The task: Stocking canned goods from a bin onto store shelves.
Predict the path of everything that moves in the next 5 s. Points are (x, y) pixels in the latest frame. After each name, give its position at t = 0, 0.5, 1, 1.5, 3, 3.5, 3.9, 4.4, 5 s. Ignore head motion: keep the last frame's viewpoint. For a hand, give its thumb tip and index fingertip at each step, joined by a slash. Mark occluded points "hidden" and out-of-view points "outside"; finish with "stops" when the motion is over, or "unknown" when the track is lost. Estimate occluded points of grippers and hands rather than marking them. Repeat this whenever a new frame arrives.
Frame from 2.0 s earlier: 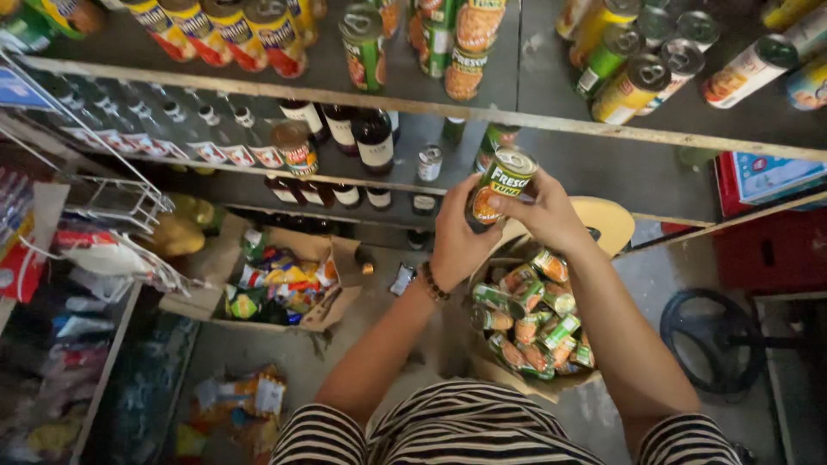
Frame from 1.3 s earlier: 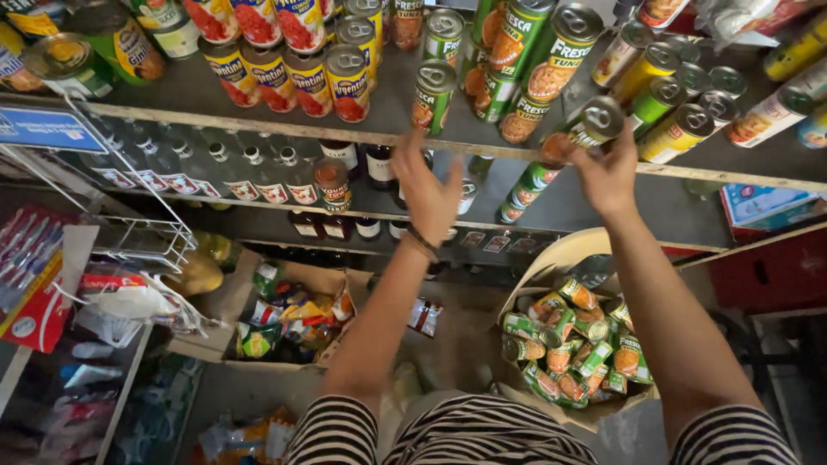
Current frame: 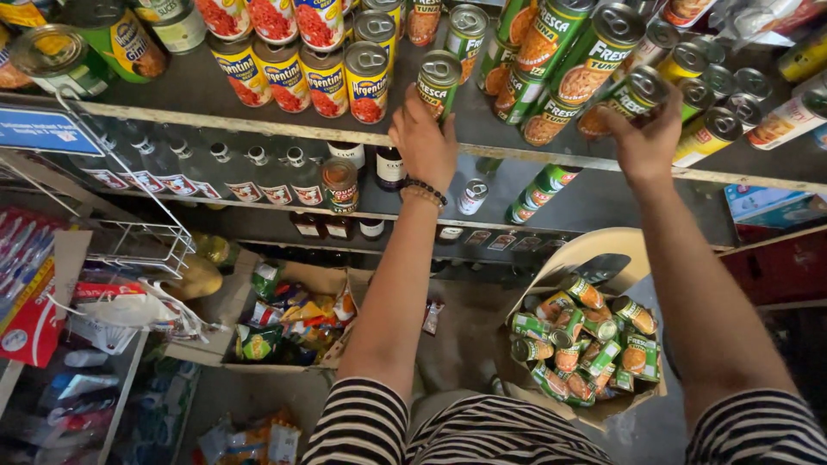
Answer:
green Fresca tuna can: (623, 103) (645, 128) (686, 146) (630, 130) (544, 117) stops
stack of two Fresca tuna cans: (581, 78) (588, 83) (653, 59) (657, 65) stops
stack of two Fresca tuna cans: (538, 59) (538, 59) (538, 59) (560, 40) (597, 44) stops
left hand: (450, 117)/(412, 82) (545, 138)/(515, 104) (603, 126)/(579, 107) (519, 114)/(518, 77) (554, 142)/(540, 97) (525, 238)/(520, 221) (554, 334)/(547, 326) (577, 347)/(552, 319) (577, 329)/(561, 330)
right hand: (603, 112)/(643, 76) (628, 131)/(670, 109) (656, 159)/(709, 125) (597, 147)/(654, 106) (550, 152)/(551, 119) (576, 244)/(581, 231) (604, 332)/(602, 326) (633, 357)/(629, 347) (600, 352)/(594, 344)

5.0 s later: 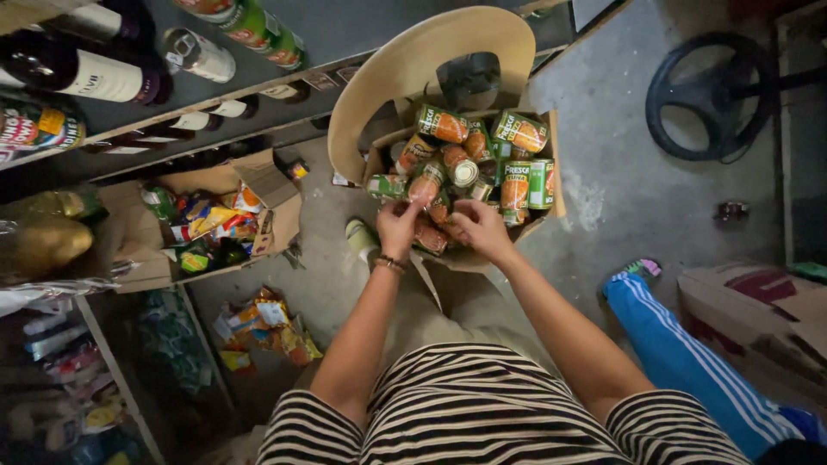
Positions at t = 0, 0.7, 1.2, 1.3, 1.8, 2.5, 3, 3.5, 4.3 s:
green Fresca tuna can: (425, 186) (358, 180) (42, 173) outside outside outside outside outside outside
left hand: (421, 200)/(411, 203) (354, 216)/(353, 193) (98, 219)/(89, 170) (3, 202)/outside outside outside outside outside outside
right hand: (454, 215)/(454, 204) (365, 168)/(366, 141) (30, 169)/outside outside outside outside outside outside outside

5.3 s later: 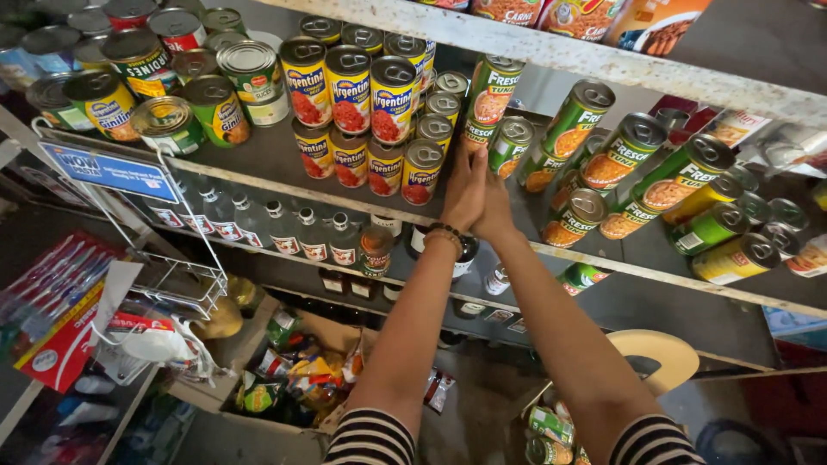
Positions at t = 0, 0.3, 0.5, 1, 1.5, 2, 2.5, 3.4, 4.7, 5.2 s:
green Fresca tuna can: hidden hidden hidden hidden hidden hidden hidden outside (633, 427) (632, 418)
left hand: (482, 148)/(471, 131) (484, 148)/(471, 132) (486, 147)/(474, 137) (493, 149)/(465, 129) (502, 158)/(463, 131) (514, 236)/(500, 211) (587, 365)/(582, 351) outside (635, 443)/(631, 448) (646, 449)/(634, 430)
right hand: (457, 204)/(463, 170) (454, 209)/(461, 173) (455, 206)/(469, 162) (452, 206)/(472, 156) (462, 195)/(475, 160) (499, 238)/(504, 218) (579, 369)/(583, 356) outside (674, 463)/(680, 453) (638, 425)/(630, 409)

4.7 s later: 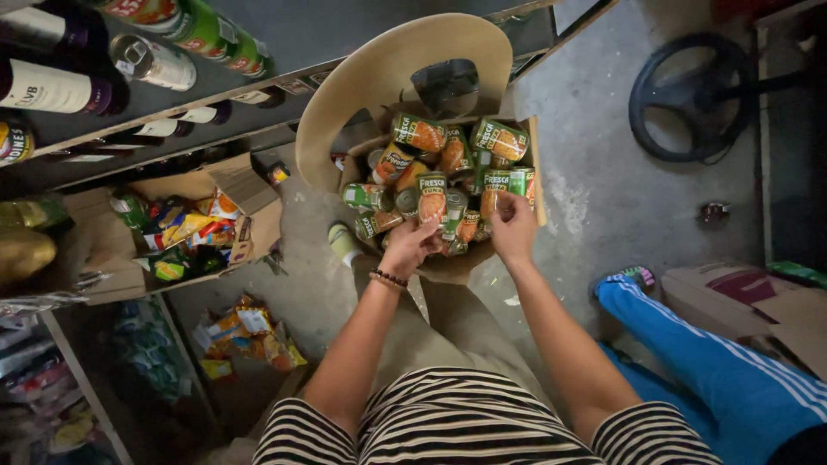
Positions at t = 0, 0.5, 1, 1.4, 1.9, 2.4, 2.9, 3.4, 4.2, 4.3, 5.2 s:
green Fresca tuna can: (432, 201) (405, 205) (215, 209) outside outside outside outside stops
left hand: (433, 219)/(436, 222) (415, 235)/(413, 215) (244, 246)/(202, 217) outside outside outside outside (308, 218)/(308, 203) (406, 242)/(407, 237) (408, 242)/(408, 238) (442, 217)/(417, 200)
right hand: (494, 210)/(501, 195) (410, 210)/(412, 190) (227, 219)/(225, 182) outside outside outside outside (324, 200)/(319, 174) (475, 231)/(469, 213) (479, 234)/(472, 216) (459, 244)/(457, 228)

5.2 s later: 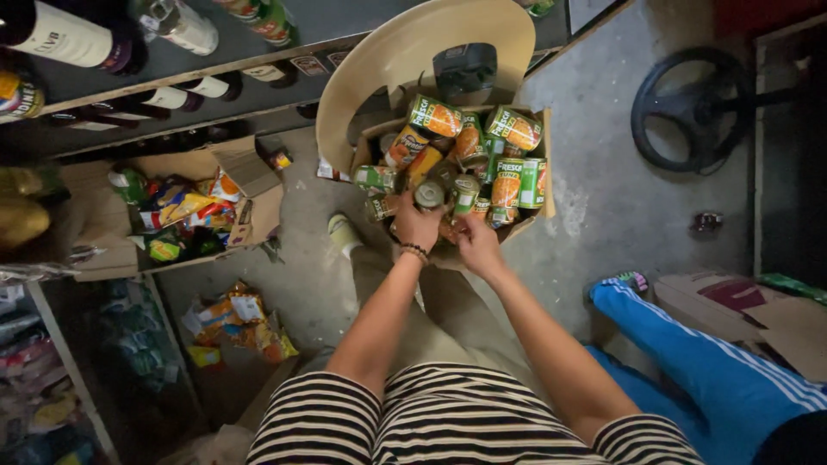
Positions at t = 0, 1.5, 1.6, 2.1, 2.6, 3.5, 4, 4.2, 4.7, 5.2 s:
green Fresca tuna can: (428, 199) outside outside outside outside outside outside outside outside outside
left hand: (445, 203)/(421, 185) outside outside outside outside outside outside outside outside outside
right hand: (460, 231)/(458, 215) outside outside outside outside outside outside outside outside outside

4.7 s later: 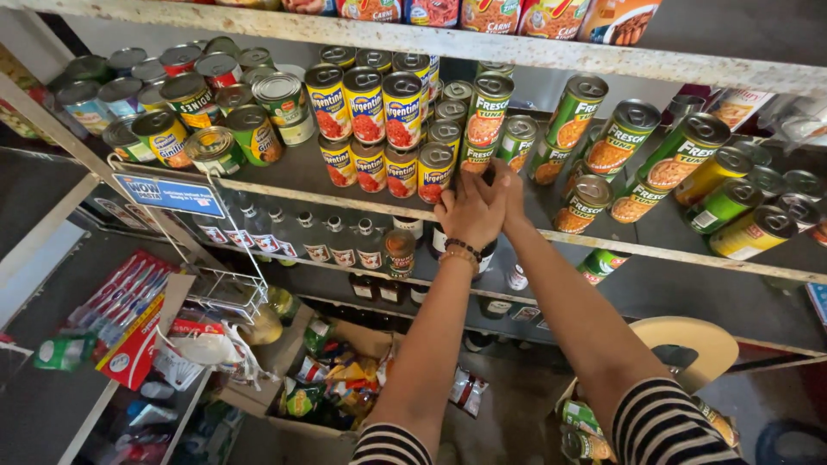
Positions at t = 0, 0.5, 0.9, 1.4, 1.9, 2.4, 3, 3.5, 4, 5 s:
green Fresca tuna can: hidden hidden hidden hidden outside outside outside (641, 457) (619, 387) (499, 192)
left hand: (508, 185)/(463, 169) (515, 185)/(463, 168) (514, 222)/(475, 192) (571, 341)/(546, 307) (591, 417)/(587, 418) (585, 460)/(575, 445) outside (640, 460)/(632, 464) (610, 396)/(599, 388) (511, 212)/(491, 185)
right hand: (471, 173)/(483, 161) (473, 177)/(484, 161) (487, 194)/(495, 178) (551, 310)/(546, 298) (659, 424)/(658, 414) outside outside outside (620, 416)/(607, 406) (505, 213)/(504, 193)

